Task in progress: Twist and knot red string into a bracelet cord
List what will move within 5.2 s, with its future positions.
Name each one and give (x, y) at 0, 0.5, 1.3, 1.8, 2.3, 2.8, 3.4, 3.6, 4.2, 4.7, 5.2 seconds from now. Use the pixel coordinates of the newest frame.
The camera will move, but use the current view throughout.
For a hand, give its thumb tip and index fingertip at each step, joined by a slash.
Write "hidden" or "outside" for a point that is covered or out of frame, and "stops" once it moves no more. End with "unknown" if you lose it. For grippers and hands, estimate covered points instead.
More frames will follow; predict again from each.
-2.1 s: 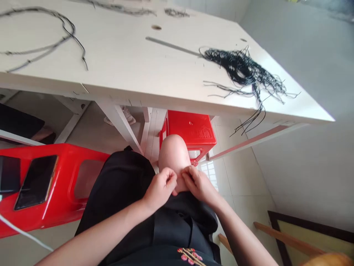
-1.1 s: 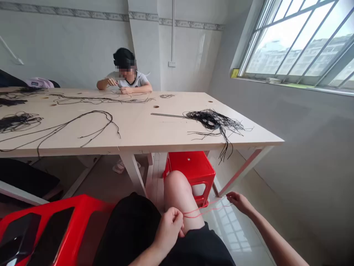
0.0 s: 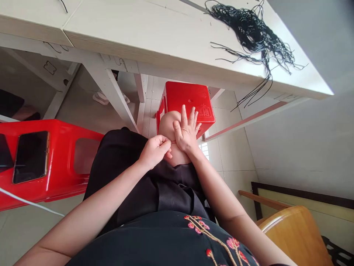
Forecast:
red string: (174, 142) (171, 138) (169, 131) (169, 128) (167, 126) (167, 126) (167, 126) (166, 127) (165, 128) (164, 130) (162, 131)
left hand: (171, 143)/(169, 146) (167, 141)/(166, 143) (165, 132)/(164, 134) (164, 130)/(164, 131) (163, 127)/(162, 129) (162, 126)/(162, 128) (162, 128)/(163, 129) (162, 129)/(163, 129) (160, 128)/(161, 131) (159, 136)/(156, 131) (155, 135)/(154, 134)
right hand: (173, 119)/(181, 105) (168, 117)/(176, 102) (164, 104)/(173, 89) (163, 96)/(175, 83) (160, 95)/(172, 83) unknown

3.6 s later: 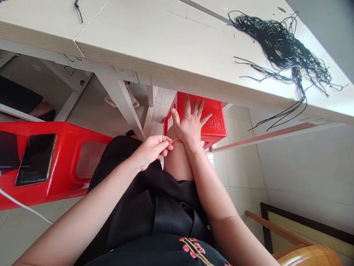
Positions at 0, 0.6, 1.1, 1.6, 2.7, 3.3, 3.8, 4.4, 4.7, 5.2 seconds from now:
red string: (175, 142) (174, 143) (172, 146) (170, 146) (165, 145) stops
left hand: (170, 144)/(172, 144) (168, 143)/(169, 146) (167, 152)/(164, 146) (163, 151)/(161, 149) (155, 149)/(154, 143) (153, 147)/(151, 144) (153, 151)/(152, 147) (153, 146)/(154, 146) (155, 151)/(151, 148) (152, 144)/(153, 143)

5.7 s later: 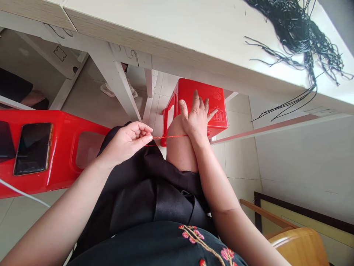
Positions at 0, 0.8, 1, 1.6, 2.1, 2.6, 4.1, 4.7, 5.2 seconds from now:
red string: (165, 137) (165, 136) (166, 138) (166, 135) (166, 135) (167, 135) (166, 134) (176, 138) (189, 135)
left hand: (154, 137)/(152, 134) (154, 133)/(155, 133) (156, 140)/(154, 139) (153, 133)/(155, 129) (153, 130)/(155, 126) (153, 131)/(155, 128) (153, 133)/(155, 123) (173, 135)/(172, 133) (188, 136)/(188, 136)
right hand: (180, 100)/(195, 92) (181, 101)/(195, 93) (181, 101)/(195, 93) (181, 101)/(196, 93) (182, 101)/(196, 93) (182, 101)/(196, 93) (183, 99)/(196, 92) (181, 100)/(195, 92) (192, 97)/(198, 90)

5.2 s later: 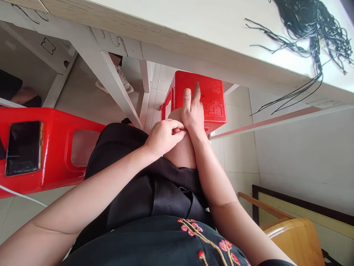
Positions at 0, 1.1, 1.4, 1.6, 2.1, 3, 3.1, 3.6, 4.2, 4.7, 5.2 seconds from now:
red string: (185, 131) (178, 135) (177, 142) (174, 139) (171, 138) (168, 143) (169, 143) (165, 149) (173, 146) (180, 137) (175, 133)
left hand: (185, 132)/(184, 133) (178, 134)/(175, 138) (181, 148)/(177, 146) (180, 144)/(174, 145) (172, 138)/(168, 141) (170, 141)/(165, 144) (169, 141)/(164, 143) (165, 142)/(154, 150) (165, 146)/(159, 150) (162, 140)/(152, 147) (168, 139)/(158, 146)
right hand: (187, 91)/(194, 83) (182, 135)/(183, 142) (181, 137)/(184, 147) (178, 137)/(181, 144) (173, 143)/(176, 143) (174, 144)/(177, 148) (173, 146)/(178, 150) (173, 151)/(178, 151) (187, 147)/(187, 144) (213, 143)/(215, 138) (163, 148)/(164, 150)

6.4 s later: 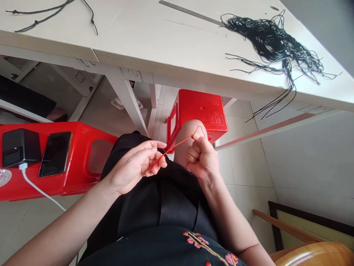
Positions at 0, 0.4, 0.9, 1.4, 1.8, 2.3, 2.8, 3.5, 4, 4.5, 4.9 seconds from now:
red string: (176, 146) (175, 146) (179, 136) (182, 136) (179, 139) (196, 156) (195, 156) (194, 156) (187, 157) (185, 144) (183, 137)
left hand: (159, 150)/(165, 147) (168, 146)/(175, 145) (177, 142)/(177, 138) (170, 137)/(173, 137) (177, 144)/(178, 148) (184, 156)/(183, 160) (186, 158)/(183, 162) (186, 157)/(183, 162) (187, 155)/(185, 161) (183, 144)/(182, 147) (180, 137)/(180, 141)
right hand: (192, 135)/(204, 149) (185, 137)/(197, 150) (177, 140)/(176, 147) (173, 139)/(169, 142) (184, 137)/(180, 144) (227, 147)/(225, 153) (226, 147)/(225, 153) (225, 148)/(223, 154) (194, 147)/(201, 130) (188, 126)/(197, 114) (183, 115)/(195, 102)

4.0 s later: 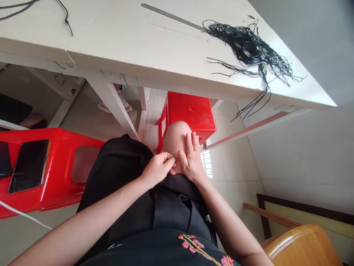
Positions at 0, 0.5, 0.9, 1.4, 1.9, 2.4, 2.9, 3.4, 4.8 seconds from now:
red string: (177, 160) (174, 147) (172, 140) (171, 137) (169, 132) (170, 131) (169, 131) (170, 131) (168, 132)
left hand: (177, 158)/(175, 164) (172, 147)/(171, 150) (170, 141)/(169, 144) (168, 137)/(168, 140) (167, 133)/(166, 136) (166, 132)/(166, 135) (166, 132)/(166, 134) (167, 130)/(166, 134) (162, 135)/(164, 133)
right hand: (183, 150)/(190, 132) (176, 129)/(185, 116) (172, 118)/(183, 105) (166, 114)/(178, 101) (161, 109)/(173, 97) (161, 107)/(173, 97) unknown

